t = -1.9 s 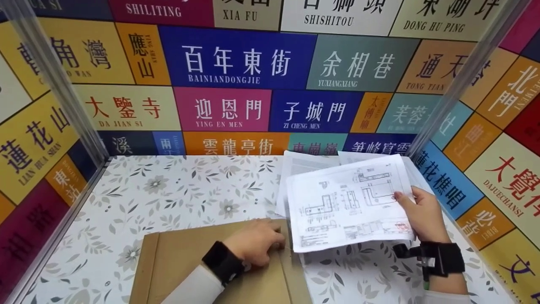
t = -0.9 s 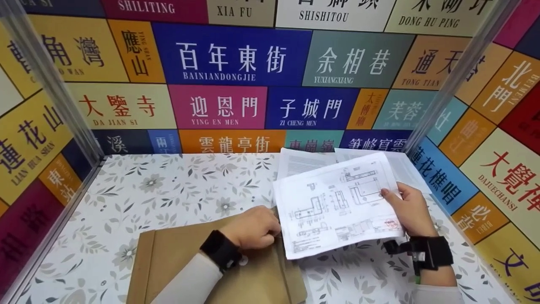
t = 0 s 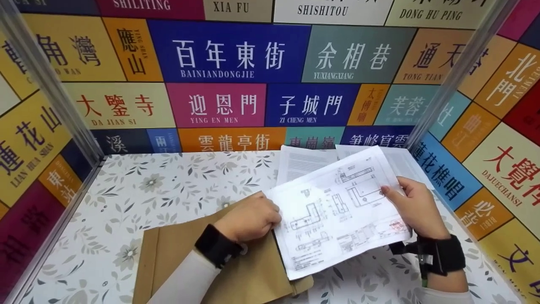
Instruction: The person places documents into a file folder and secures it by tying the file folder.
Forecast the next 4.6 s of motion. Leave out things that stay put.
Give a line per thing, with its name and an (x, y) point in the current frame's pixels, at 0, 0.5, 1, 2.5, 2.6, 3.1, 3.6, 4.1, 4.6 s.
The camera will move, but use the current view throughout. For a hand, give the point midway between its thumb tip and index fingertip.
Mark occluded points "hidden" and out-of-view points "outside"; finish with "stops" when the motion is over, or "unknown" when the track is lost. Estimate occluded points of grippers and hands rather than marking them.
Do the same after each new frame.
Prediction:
brown string-tie file folder: (218, 260) (216, 259) (222, 263) (232, 255) (232, 254) (232, 249) stops
technical drawing document: (339, 212) (335, 213) (326, 220) (292, 229) (293, 227) (290, 225) (291, 227) (290, 223) hidden
left hand: (275, 219) (275, 216) (277, 218) (284, 207) (284, 207) stops
right hand: (385, 179) (378, 183) (364, 188) (310, 213) (312, 214) (306, 220) (301, 226) (302, 231) (304, 242)

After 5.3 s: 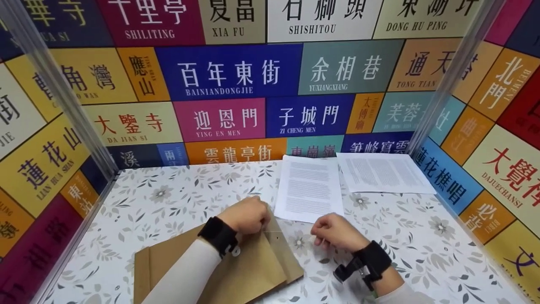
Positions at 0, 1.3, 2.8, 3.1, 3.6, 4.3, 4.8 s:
printed text document: (310, 187) (308, 190) (304, 228) (304, 228) (344, 209) (338, 212) (339, 209)
left hand: (267, 223) (286, 191) (272, 202) (276, 201) (267, 202) (262, 221) (267, 215)
right hand: (318, 230) (345, 204) (354, 187) (351, 189) (394, 181) (385, 183) (389, 179)

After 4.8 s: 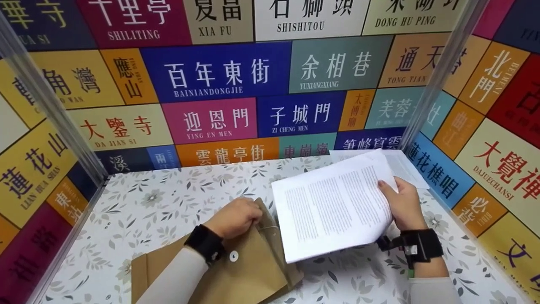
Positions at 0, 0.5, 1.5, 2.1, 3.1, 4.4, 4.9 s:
brown string-tie file folder: (215, 266) (225, 270) (230, 270) (237, 273) (234, 277) (228, 249) (229, 252)
printed text document: (332, 208) (332, 209) (335, 212) (333, 221) (313, 232) (287, 225) (288, 233)
left hand: (260, 216) (269, 218) (281, 216) (287, 221) (288, 227) (284, 205) (282, 209)
right hand: (382, 175) (383, 173) (387, 173) (373, 179) (346, 189) (304, 221) (301, 239)

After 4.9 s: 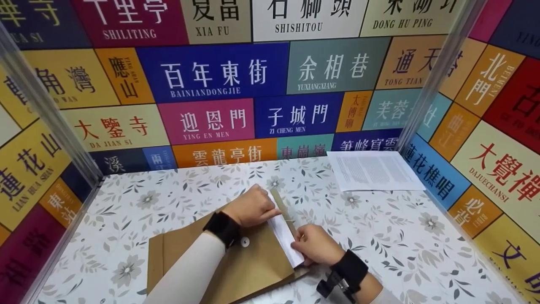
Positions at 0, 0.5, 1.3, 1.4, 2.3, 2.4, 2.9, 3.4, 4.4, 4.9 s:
printed text document: (375, 171) (375, 171) (375, 171) (375, 171) (375, 171) (378, 154) (371, 166) (344, 184) (316, 167) (312, 181)
left hand: (279, 210) (279, 209) (281, 212) (281, 210) (311, 218) (311, 217) (309, 214) (289, 191) (273, 177) (263, 176)
right hand: (298, 241) (295, 251) (313, 232) (315, 230) (347, 191) (347, 193) (345, 202) (309, 211) (362, 181) (363, 177)

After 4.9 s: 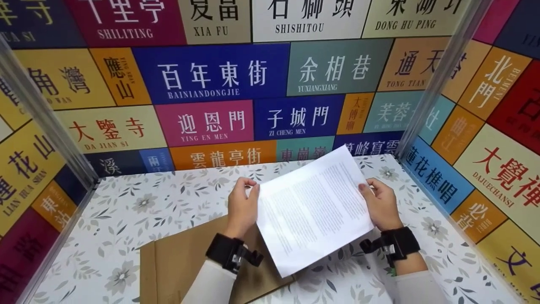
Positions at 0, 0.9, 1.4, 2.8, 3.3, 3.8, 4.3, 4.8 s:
brown string-tie file folder: (219, 258) (222, 262) (226, 262) (240, 267) (236, 263) (232, 262) (231, 260) (229, 259)
printed text document: (316, 211) (340, 218) (336, 223) (299, 230) (297, 232) (296, 231) (289, 235) (286, 240)
left hand: (262, 180) (275, 222) (276, 216) (286, 219) (283, 215) (280, 212) stops
right hand: (365, 181) (388, 188) (381, 187) (323, 208) (311, 217) (308, 231) (304, 242) (298, 246)

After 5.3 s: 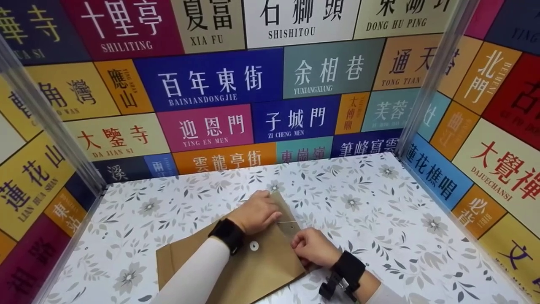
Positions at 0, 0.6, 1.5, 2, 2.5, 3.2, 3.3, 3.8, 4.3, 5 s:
brown string-tie file folder: (235, 258) (237, 257) (233, 259) (229, 262) (240, 268) (259, 239) (260, 236) (268, 218) (267, 220) (264, 223)
left hand: (283, 211) (280, 208) (257, 236) (252, 258) (260, 267) (251, 236) (245, 224) (239, 187) (239, 191) (236, 195)
right hand: (300, 247) (306, 237) (300, 221) (285, 235) (294, 233) (316, 201) (318, 198) (338, 188) (347, 181) (389, 165)

